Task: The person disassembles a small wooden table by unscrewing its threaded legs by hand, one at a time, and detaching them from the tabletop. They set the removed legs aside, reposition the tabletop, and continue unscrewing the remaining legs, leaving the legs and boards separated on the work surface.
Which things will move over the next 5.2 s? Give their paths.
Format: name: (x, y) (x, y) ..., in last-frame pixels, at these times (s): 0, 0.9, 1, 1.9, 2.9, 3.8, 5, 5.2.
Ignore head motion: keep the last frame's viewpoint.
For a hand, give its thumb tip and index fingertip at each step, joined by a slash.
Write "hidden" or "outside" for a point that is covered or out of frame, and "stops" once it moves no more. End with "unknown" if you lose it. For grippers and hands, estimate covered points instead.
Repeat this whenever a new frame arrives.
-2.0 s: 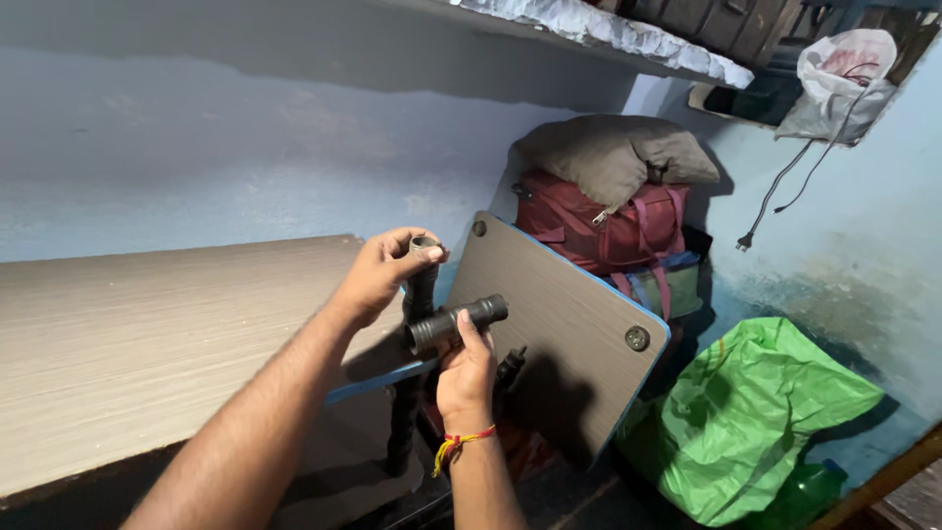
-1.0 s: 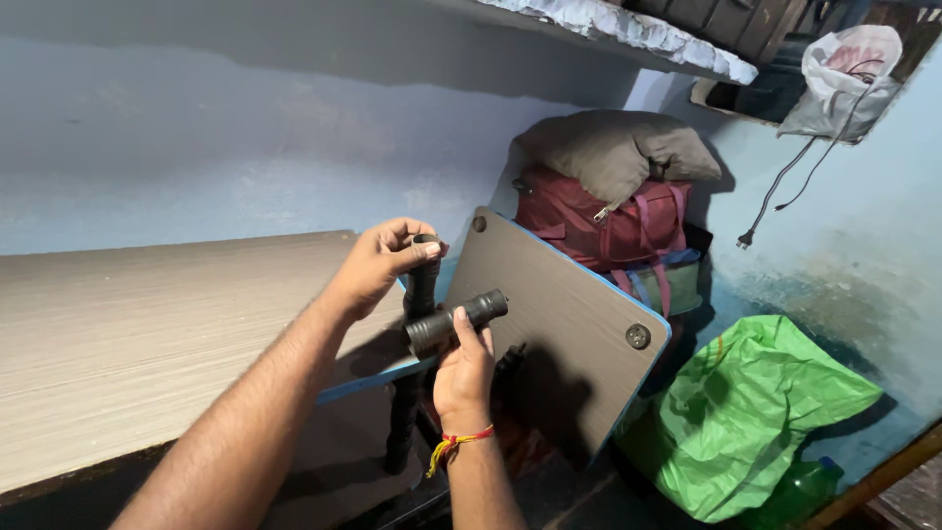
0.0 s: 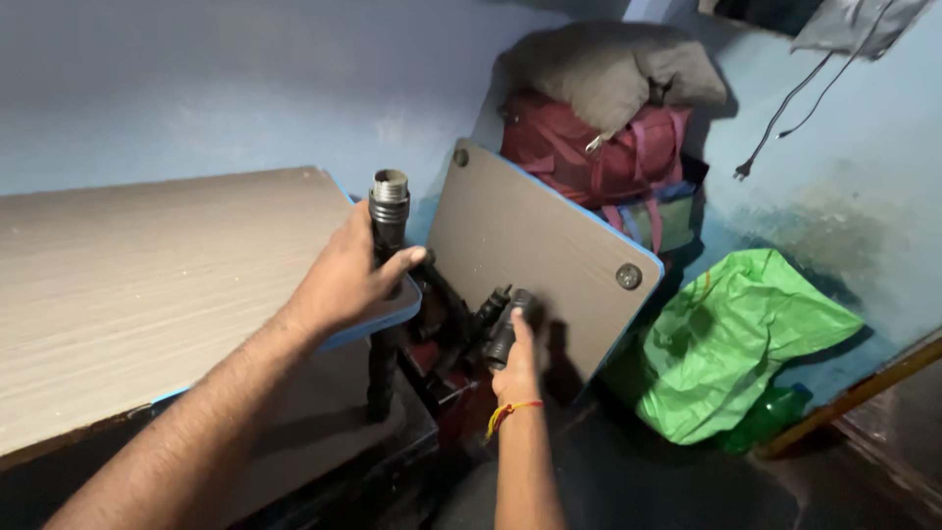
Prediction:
left hand: (409, 250)/(372, 212) (414, 270)/(378, 242) (413, 270)/(379, 242) (412, 310)/(369, 251) (400, 301)/(386, 259) (405, 294)/(396, 255) (406, 287)/(383, 256) (410, 288)/(388, 260)
right hand: (519, 314)/(506, 324) (419, 339)/(451, 338) (416, 343)/(442, 341) (351, 199)/(382, 204) (357, 238)/(358, 226) (370, 246)/(363, 200) (380, 228)/(375, 179) (367, 222)/(383, 184)

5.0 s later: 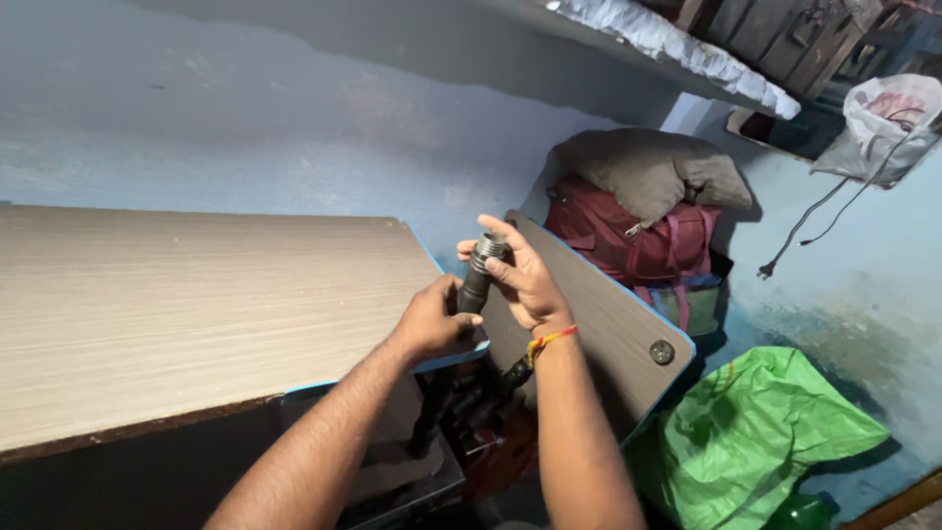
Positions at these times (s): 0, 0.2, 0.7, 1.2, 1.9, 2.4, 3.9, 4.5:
right hand: (485, 269)/(483, 231) (468, 264)/(483, 236) (467, 274)/(465, 247) (472, 263)/(486, 234) (475, 265)/(486, 242) (474, 273)/(488, 252) (477, 282)/(482, 261) (477, 292)/(476, 266)

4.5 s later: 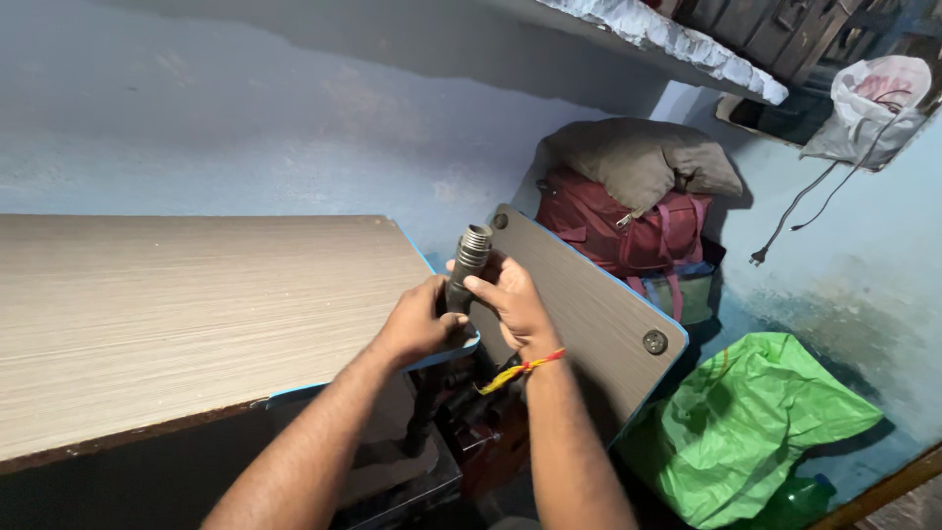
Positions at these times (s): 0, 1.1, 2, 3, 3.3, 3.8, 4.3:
left hand: (471, 318)/(455, 283) (473, 324)/(456, 284) (472, 326)/(460, 278) (465, 323)/(456, 274) (482, 346)/(438, 248) (477, 329)/(448, 283) (469, 330)/(447, 288)
right hand: (465, 284)/(464, 258) (452, 282)/(465, 258) (454, 284)/(462, 259) (460, 292)/(475, 252) (454, 291)/(467, 264) (458, 281)/(475, 259) (454, 286)/(488, 247)

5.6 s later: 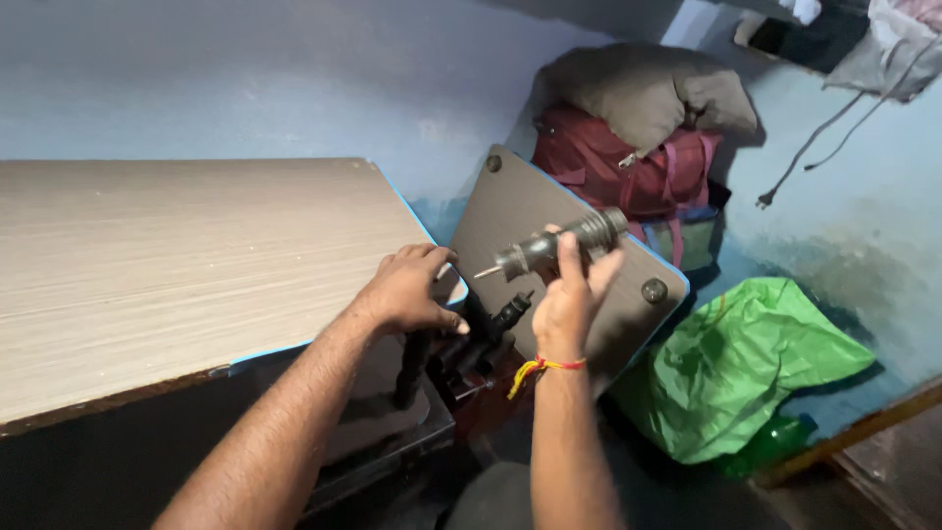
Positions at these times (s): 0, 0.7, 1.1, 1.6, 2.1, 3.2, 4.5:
black leg segment with threaded end: (559, 246) (525, 319) (476, 295) (463, 297) hidden hidden hidden
wooden tabletop with blue trim: (169, 268) (169, 268) (169, 268) (169, 268) (169, 268) (169, 268) (227, 268)
left hand: (457, 328)/(450, 255) (450, 318)/(458, 254) (451, 314)/(461, 251) (453, 315)/(463, 251) (457, 312)/(465, 247) (474, 319)/(470, 258) outside
right hand: (567, 239)/(601, 222) (509, 320)/(532, 307) (478, 293)/(486, 288) (461, 307)/(475, 294) (459, 318)/(474, 304) (484, 337)/(472, 332) (362, 324)/(357, 306)

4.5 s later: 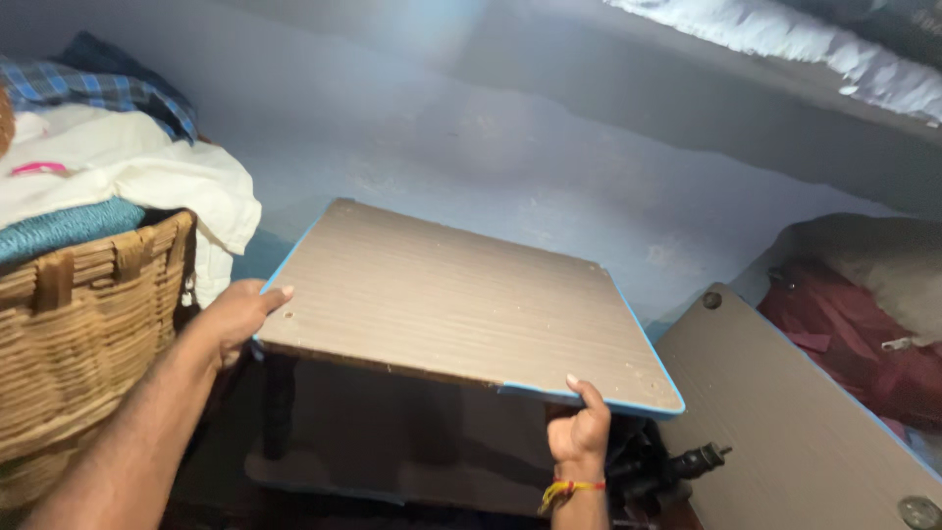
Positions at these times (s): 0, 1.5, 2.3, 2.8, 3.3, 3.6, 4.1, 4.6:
wooden tabletop with blue trim: (456, 312) (446, 321) (514, 343) (530, 358) (429, 340) (419, 338) (352, 323) (269, 352)
left hand: (291, 292)/(295, 307) (164, 488)/(145, 435) (291, 405)/(284, 349) (323, 402)/(312, 347) (145, 513)/(114, 443) outside/(103, 489) outside/(99, 518) (132, 524)/(102, 497)
right hand: (574, 380)/(571, 365) (615, 357)/(614, 357) (751, 477)/(739, 436) (775, 486)/(783, 440) (658, 392)/(633, 348) (620, 352)/(616, 354) (541, 225)/(537, 233) (359, 169)/(358, 177)

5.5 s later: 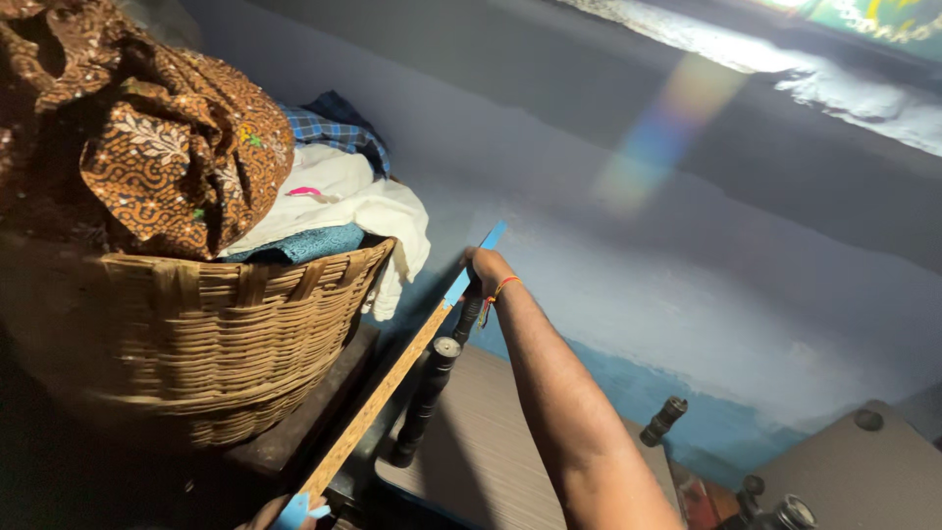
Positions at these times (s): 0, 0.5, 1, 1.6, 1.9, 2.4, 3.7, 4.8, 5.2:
wooden tabletop with blue trim: (395, 375) (397, 339) (358, 359) (340, 365) (341, 354) (374, 366) stops
left hand: (327, 465)/(305, 461) (347, 424)/(315, 435) (292, 384)/(244, 444) (275, 427)/(243, 455) (272, 416)/(228, 441) (314, 414)/(238, 422) (464, 402)/(452, 407) (448, 421)/(438, 412) (446, 418)/(437, 414)
right hand: (462, 256)/(460, 265) (468, 265)/(463, 270) (560, 464)/(549, 464) outside outside outside (506, 464)/(522, 431) (446, 378)/(451, 352) (445, 372)/(467, 347)

